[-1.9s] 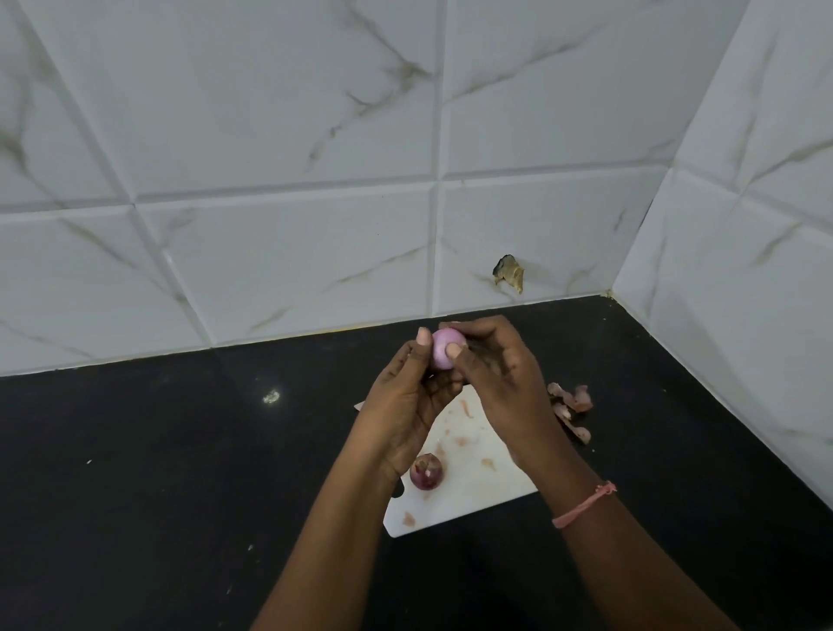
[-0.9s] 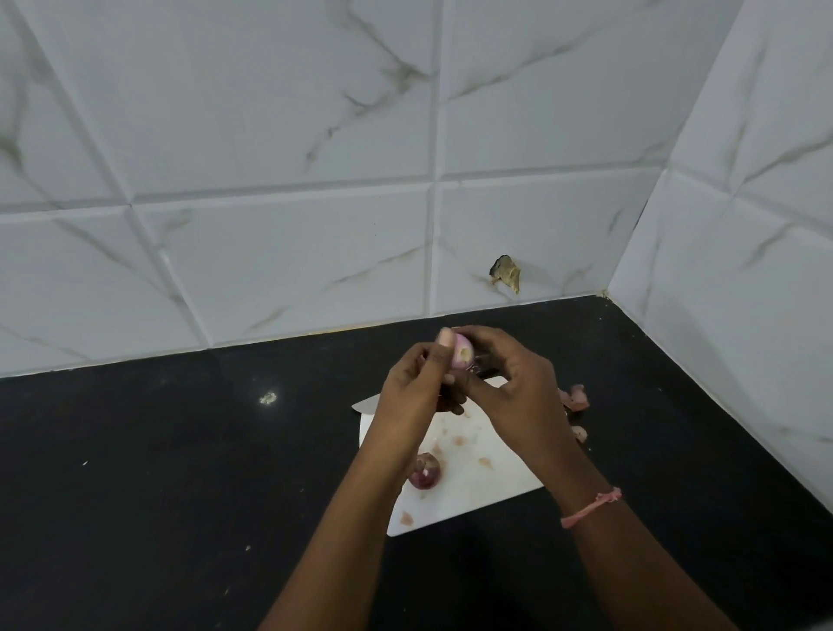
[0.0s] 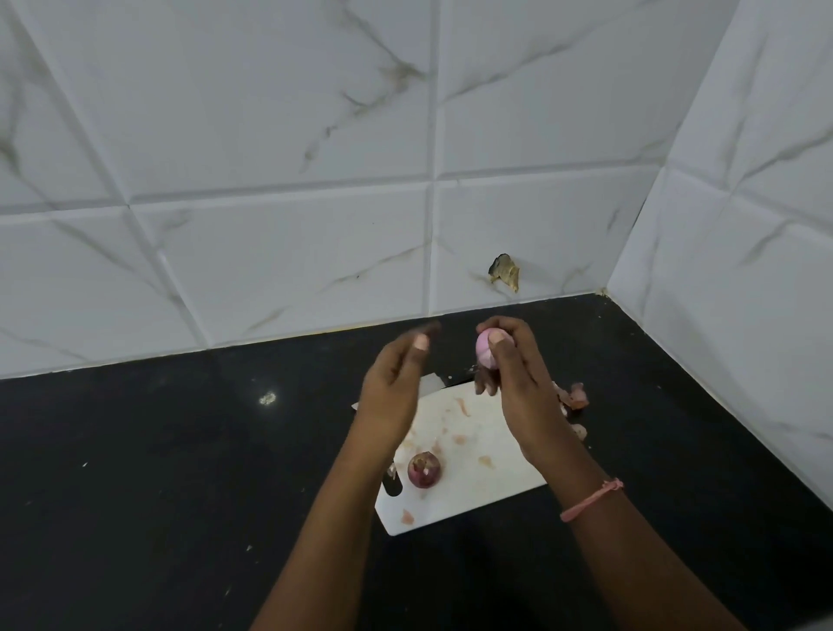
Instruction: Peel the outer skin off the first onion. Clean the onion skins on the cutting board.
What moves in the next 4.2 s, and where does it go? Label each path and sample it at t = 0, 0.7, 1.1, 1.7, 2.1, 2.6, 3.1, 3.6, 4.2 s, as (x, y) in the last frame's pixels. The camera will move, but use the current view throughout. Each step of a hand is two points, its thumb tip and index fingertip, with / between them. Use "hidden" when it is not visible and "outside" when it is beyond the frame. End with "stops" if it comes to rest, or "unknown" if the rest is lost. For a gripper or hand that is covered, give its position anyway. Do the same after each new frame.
peeled light purple onion: (492, 347) (420, 369) (389, 419) (395, 443) (400, 458) hidden hidden hidden hidden
red onion with skin: (424, 470) (424, 470) (424, 470) (439, 463) (384, 421) (377, 428) (374, 429) (376, 427) (379, 424)
left hand: (423, 337)/(443, 331) (401, 340)/(431, 355) (383, 401)/(394, 414) (397, 452)/(403, 438) (388, 417)/(381, 410) (380, 427)/(369, 415) (379, 426)/(367, 415) (383, 428)/(370, 415) (385, 430)/(372, 414)
right hand: (489, 334)/(475, 336) (462, 368)/(462, 363) (497, 419)/(478, 409) (432, 478)/(433, 442) (423, 472)/(428, 429) (497, 441)/(507, 408) (418, 426)/(417, 404) (494, 383)/(498, 368) (550, 382)/(539, 376)

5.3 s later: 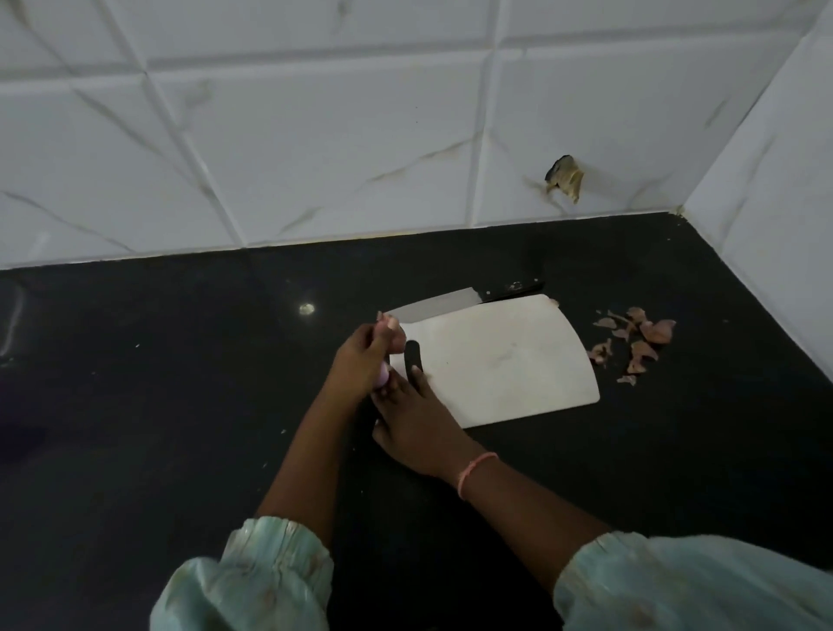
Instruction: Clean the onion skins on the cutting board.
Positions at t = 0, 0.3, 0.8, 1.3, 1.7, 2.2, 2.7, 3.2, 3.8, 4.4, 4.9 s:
red onion with skin: (391, 337) (403, 348) (402, 343) (406, 339) (403, 341) (402, 341) (403, 341) (403, 341) (392, 342) (391, 343) (449, 339)
small scrap of onion skin: (402, 416) (414, 434) (467, 447) (467, 447) (467, 447) (461, 448) (559, 429) (628, 415) stops
left hand: (386, 318)/(397, 330) (412, 341)/(404, 344) (414, 337)/(406, 339) (419, 332)/(406, 337) (417, 333)/(405, 338) (415, 334)/(405, 337) (415, 333)/(405, 339) (416, 333)/(405, 339) (399, 336)/(401, 341) (398, 338)/(399, 338) (472, 346)/(447, 325)
right hand: (374, 419)/(370, 378) (430, 482)/(411, 440) (536, 441)/(534, 410) (436, 495)/(416, 451) (536, 438)/(534, 420) (453, 446)/(455, 444) (598, 385)/(599, 377) (486, 415)/(480, 416) (441, 377)/(438, 356) (467, 355)/(469, 353) (649, 370)/(653, 350)

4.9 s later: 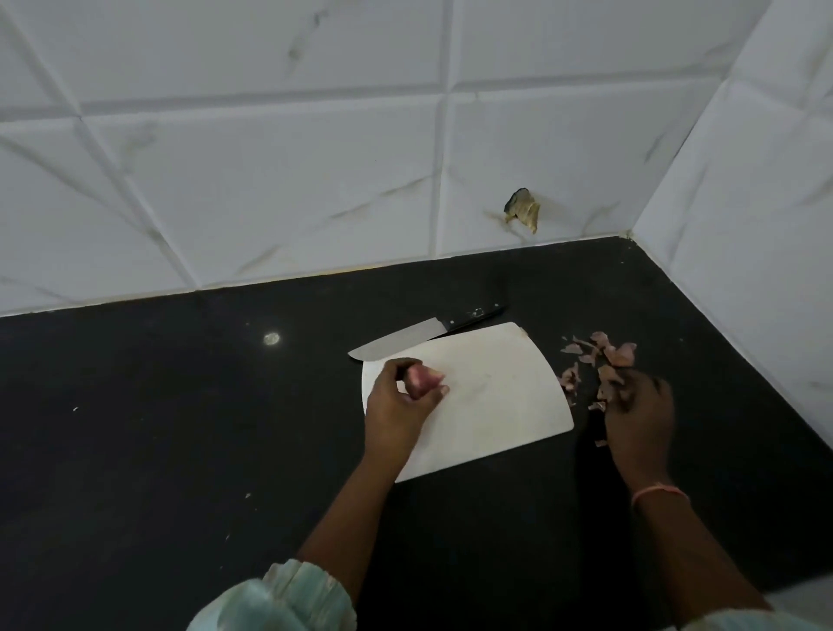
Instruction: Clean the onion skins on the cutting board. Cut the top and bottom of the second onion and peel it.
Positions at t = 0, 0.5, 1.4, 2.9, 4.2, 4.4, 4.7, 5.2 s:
red onion with skin: (422, 380) (439, 387) hidden (510, 384) stops
black-handled kitchen knife: (429, 329) (429, 329) (430, 328) (569, 387) (531, 389) (527, 385) (531, 391) (530, 384)
left hand: (445, 385)/(419, 365) (439, 396)/(434, 363) (445, 413)/(430, 383) (501, 403)/(512, 367) (516, 403)/(510, 372) (515, 402)/(510, 371) (515, 403)/(510, 371) (516, 405)/(518, 374)
right hand: (617, 397)/(620, 377) (433, 393)/(436, 360) (461, 339)/(455, 320) (571, 411)/(566, 428) (544, 411)/(551, 417) (543, 402)/(550, 409) (543, 408)/(551, 413) (545, 400)/(552, 405)

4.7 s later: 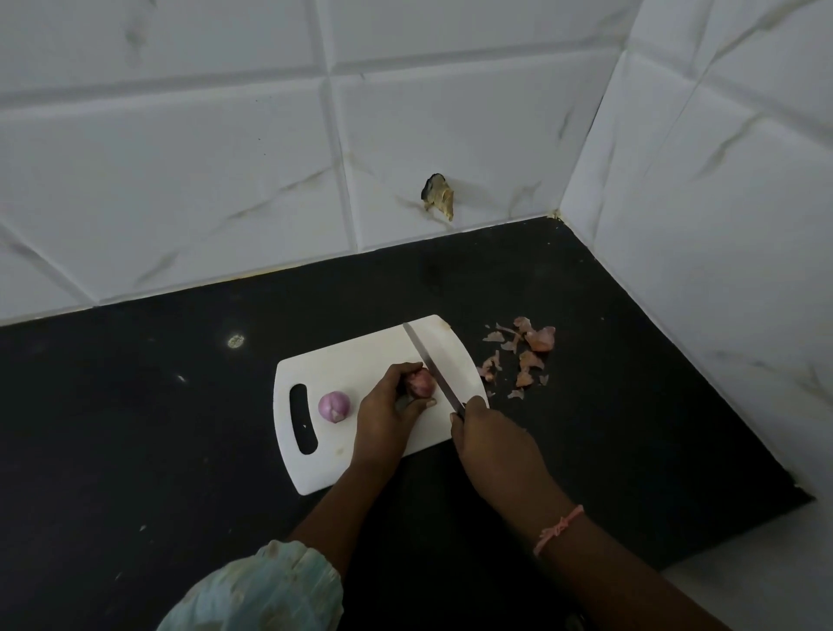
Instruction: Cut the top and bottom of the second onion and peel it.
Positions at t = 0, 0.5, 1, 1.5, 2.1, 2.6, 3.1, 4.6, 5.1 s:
red onion with skin: (420, 383) (423, 385) (424, 385) (426, 386) (426, 385) (426, 385) (416, 382) (450, 358) (515, 330)
black-handled kitchen knife: (444, 386) (446, 379) (450, 379) (456, 390) (454, 395) (451, 393) (449, 402) (447, 365) (447, 365)
left hand: (430, 399)/(422, 368) (431, 401)/(429, 371) (431, 400)/(429, 369) (432, 403)/(433, 371) (434, 404)/(430, 370) (433, 403)/(432, 369) (432, 397)/(408, 373) (440, 351)/(456, 336) (503, 342)/(498, 314)
right hand: (450, 404)/(463, 407) (452, 396)/(464, 399) (451, 400)/(464, 405) (460, 414)/(471, 418) (455, 406)/(466, 409) (449, 405)/(460, 409) (451, 416)/(463, 416) (452, 366)/(454, 342) (513, 339)/(524, 314)

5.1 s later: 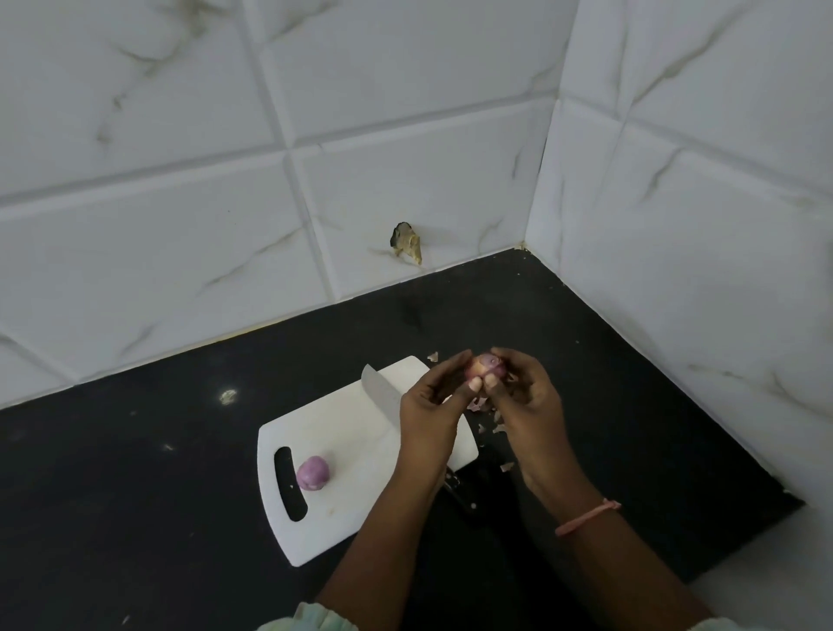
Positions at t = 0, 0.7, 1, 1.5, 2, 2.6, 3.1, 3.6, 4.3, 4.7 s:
red onion with skin: (485, 368) (503, 370) (497, 385) (495, 376) (488, 375) (496, 367) (477, 372) (467, 380) (492, 407) (474, 400)
left hand: (475, 381)/(468, 354) (483, 371)/(487, 366) (474, 371)/(481, 367) (471, 355)/(487, 351) (459, 360)/(468, 361) (500, 371)/(490, 352) (475, 366)/(493, 358) (464, 362)/(487, 373) (508, 382)/(511, 381) (478, 370)/(501, 384)
right hand: (484, 377)/(492, 352) (496, 385)/(504, 350) (506, 379)/(505, 361) (484, 399)/(499, 362) (490, 389)/(497, 355) (511, 380)/(514, 355) (515, 371)/(515, 356) (490, 388)/(495, 348) (510, 374)/(502, 361) (542, 372)/(529, 362)

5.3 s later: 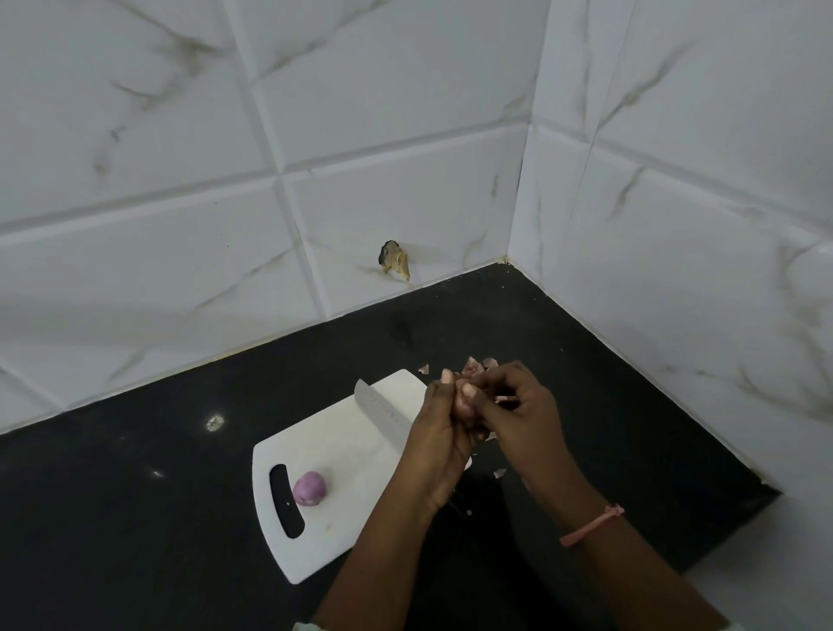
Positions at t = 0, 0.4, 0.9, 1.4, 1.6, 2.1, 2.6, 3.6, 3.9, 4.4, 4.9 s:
red onion with skin: (467, 401) (469, 406) (464, 402) (448, 404) (436, 407) (413, 400) (402, 430) (398, 428) (394, 437) (393, 440) (399, 448)
black-handled kitchen knife: (402, 436) (402, 436) (402, 436) (402, 436) (402, 436) (355, 412) (428, 444) (428, 440) (416, 436) (416, 433) (410, 440)
left hand: (449, 371)/(474, 378) (448, 377)/(489, 392) (444, 380)/(467, 394) (430, 377)/(449, 391) (423, 387)/(453, 387) (430, 406)/(414, 375) (413, 427)/(408, 403) (406, 427)/(398, 412) (398, 427)/(404, 431) (386, 419)/(399, 440) (377, 417)/(411, 437)
right hand: (466, 393)/(467, 388) (515, 369)/(504, 353) (483, 395)/(476, 388) (482, 377)/(479, 372) (523, 367)/(519, 349) (410, 477)/(418, 444) (453, 466)/(456, 442) (446, 446)/(447, 476) (438, 446)/(439, 466) (435, 444)/(444, 452) (425, 460)/(435, 442)

